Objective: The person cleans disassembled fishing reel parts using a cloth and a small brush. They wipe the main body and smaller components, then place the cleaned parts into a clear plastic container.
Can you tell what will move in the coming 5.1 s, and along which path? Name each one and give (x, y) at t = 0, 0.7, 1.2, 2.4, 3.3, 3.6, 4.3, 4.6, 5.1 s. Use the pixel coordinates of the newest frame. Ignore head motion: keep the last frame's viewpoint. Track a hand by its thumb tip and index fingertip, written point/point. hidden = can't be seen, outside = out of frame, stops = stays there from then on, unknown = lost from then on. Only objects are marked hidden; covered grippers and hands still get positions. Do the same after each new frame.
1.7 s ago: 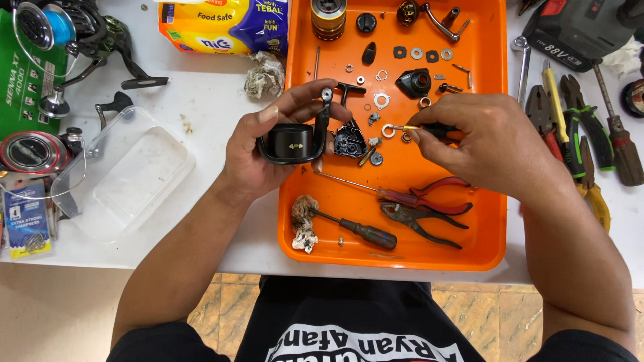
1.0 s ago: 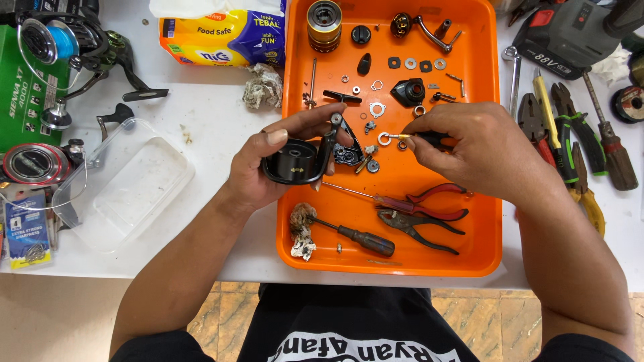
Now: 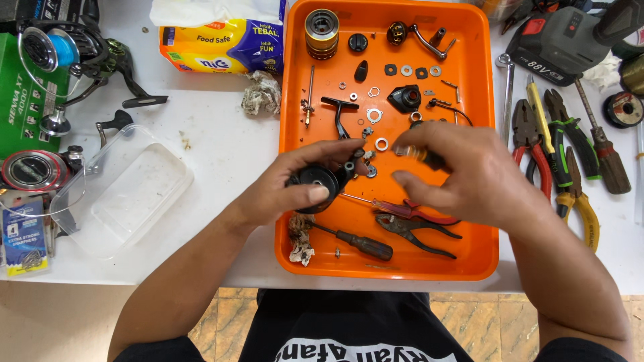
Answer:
black fishing reel rotor: (318, 186) (324, 189) (299, 168) (302, 172) (303, 173) (303, 175) (307, 176) (311, 183) (318, 187)
small black and orange screwdriver with gold tip: (427, 157) (393, 189) (394, 124) (395, 117) (408, 123) (391, 148) (372, 191) (362, 214) (362, 214)
left hand: (325, 190)/(362, 145) (338, 199)/(357, 130) (302, 159)/(317, 95) (305, 162)/(324, 98) (304, 163)/(326, 99) (305, 167)/(330, 105) (299, 167)/(344, 118) (306, 179)/(347, 132) (315, 180)/(347, 134)
right hand: (399, 174)/(398, 146) (384, 172)/(369, 173) (395, 128)/(400, 130) (405, 115)/(409, 118) (415, 127)/(394, 119) (379, 155)/(378, 141) (356, 215)/(360, 208) (362, 182)/(369, 171) (360, 148)/(352, 149)

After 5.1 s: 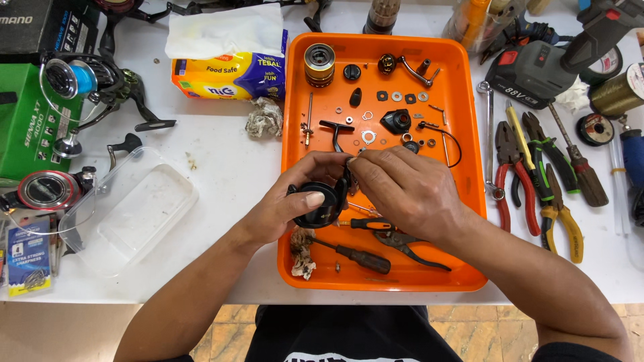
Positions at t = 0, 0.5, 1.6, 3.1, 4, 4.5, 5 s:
black fishing reel rotor: (320, 202) (321, 202) (295, 182) (301, 185) (312, 194) (330, 196) (336, 200)
stained crumpled wiping tissue: (302, 252) (302, 252) (301, 253) (345, 172) (338, 149) stops
left hand: (318, 195)/(345, 154) (320, 192)/(348, 157) (278, 173)/(318, 127) (291, 181)/(316, 125) (311, 189)/(334, 142) (352, 216)/(336, 146) (367, 230)/(340, 153)
right hand: (358, 166)/(351, 166) (358, 167)/(355, 167) (306, 224)/(299, 221) (348, 164)/(351, 157) (341, 150)/(335, 154) (343, 151)/(342, 152) (338, 158)/(339, 158)

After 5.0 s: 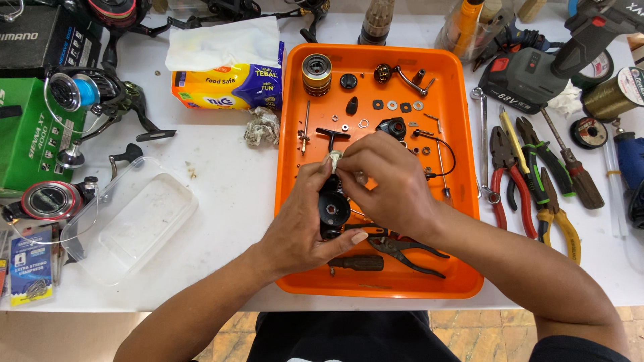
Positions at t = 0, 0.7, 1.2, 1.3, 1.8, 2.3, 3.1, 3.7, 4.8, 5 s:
black fishing reel rotor: (332, 207) (331, 213) (320, 214) (322, 215) (324, 214) (325, 214) (327, 214) (326, 218) (328, 220) (330, 224)
stained crumpled wiping tissue: (336, 161) (352, 189) (371, 172) (370, 176) (346, 163) (362, 172) (352, 172) (352, 162) (359, 162) (355, 179)
left hand: (363, 236)/(336, 161) (358, 240)/(337, 163) (315, 216)/(337, 160) (318, 221)/(339, 162) (331, 216)/(338, 158) (334, 218)/(341, 162) (334, 216)/(341, 165) (334, 222)/(345, 172) (350, 246)/(347, 176) (350, 254)/(347, 179)
right hand: (334, 166)/(334, 166) (344, 173)/(346, 172) (357, 164)/(356, 159) (358, 162)/(354, 166) (348, 166)/(349, 167) (352, 166)/(348, 158) (352, 168)/(348, 166) (350, 173)/(346, 174) (357, 180)/(351, 181) (355, 178)/(352, 176)

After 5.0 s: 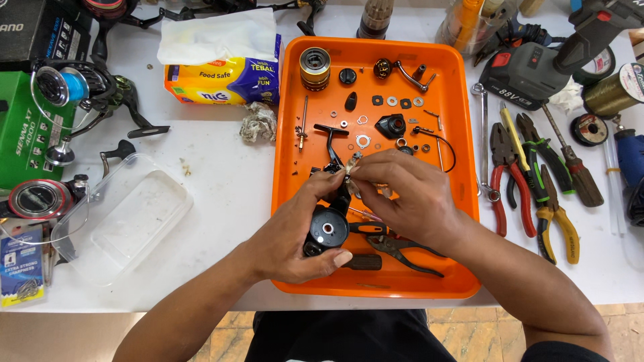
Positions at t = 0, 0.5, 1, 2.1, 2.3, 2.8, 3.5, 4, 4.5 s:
stained crumpled wiping tissue: (353, 178) (354, 205) (361, 202) (362, 180) (367, 181) (364, 181) (360, 198) (362, 198) (364, 193)
left hand: (349, 255)/(346, 178) (356, 259)/(349, 179) (356, 254)/(348, 176) (321, 221)/(346, 172) (346, 242)/(350, 173) (356, 245)/(351, 168) (360, 252)/(345, 169) stops

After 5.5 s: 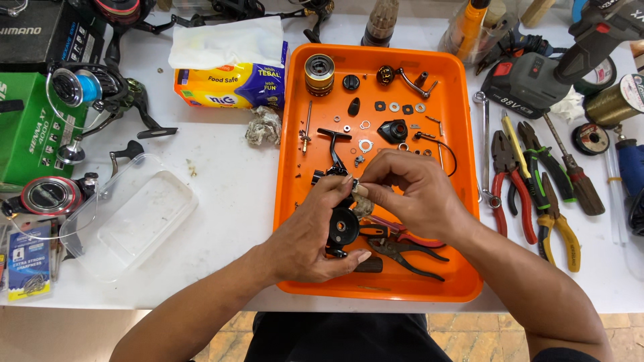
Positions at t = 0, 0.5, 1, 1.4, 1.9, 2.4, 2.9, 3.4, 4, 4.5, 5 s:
black fishing reel rotor: (340, 224) (341, 226) (324, 217) (329, 223) (337, 221) (342, 218) (300, 209) (300, 209) (322, 209) (331, 202) (339, 205)
stained crumpled wiping tissue: (361, 200) (373, 174) (364, 178) (368, 167) (361, 169) (366, 203) (380, 189) (347, 204) hidden hidden (291, 187)
left hand: (366, 256)/(355, 181) (364, 257)/(355, 180) (318, 214)/(344, 166) (328, 217)/(351, 168) (338, 237)/(344, 177) (374, 249)/(348, 169) (273, 194)/(333, 160) (272, 195)/(334, 160) (348, 254)/(336, 157) (358, 219)/(344, 182) (358, 271)/(335, 149)
right hand: (359, 186)/(359, 186) (357, 190)/(359, 200) (369, 171)/(365, 170) (359, 177)/(356, 179) (358, 178)/(354, 177) (358, 182)/(354, 177) (387, 161)/(383, 154) (356, 192)/(351, 183) (367, 195)/(359, 170) (368, 201)/(368, 186) (372, 199)/(373, 181)

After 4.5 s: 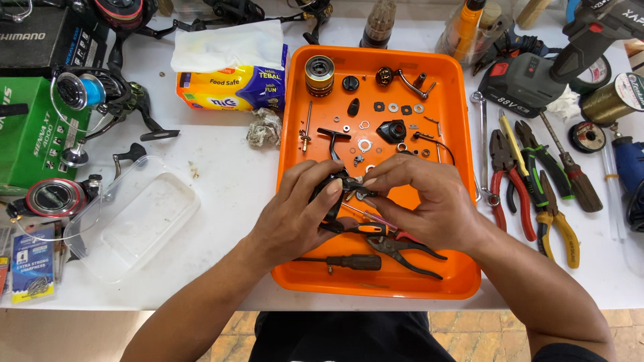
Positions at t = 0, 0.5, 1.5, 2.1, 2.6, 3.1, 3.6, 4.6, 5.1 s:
black fishing reel rotor: (332, 201) (340, 204) (270, 167) (281, 205) (314, 217) (316, 222) (317, 229) (328, 219) (340, 218)
stained crumpled wiping tissue: hidden (292, 187) (296, 199) (342, 203) (361, 189) (368, 179) (377, 188) (388, 204) (386, 225)
left hand: (359, 218)/(345, 180) (359, 268)/(335, 149) (225, 147)/(286, 119) (244, 241)/(318, 177) (332, 247)/(353, 175) (337, 253)/(354, 180) (337, 264)/(359, 181) (315, 205)/(357, 176) (337, 206)/(366, 191)
right hand: (368, 199)/(368, 185) (372, 198)/(373, 180) (299, 200)/(306, 186) (338, 200)/(343, 195) (366, 178)/(361, 176) (387, 172)/(374, 138) (368, 190)/(357, 166) (375, 198)/(372, 189) (365, 203)/(359, 207)

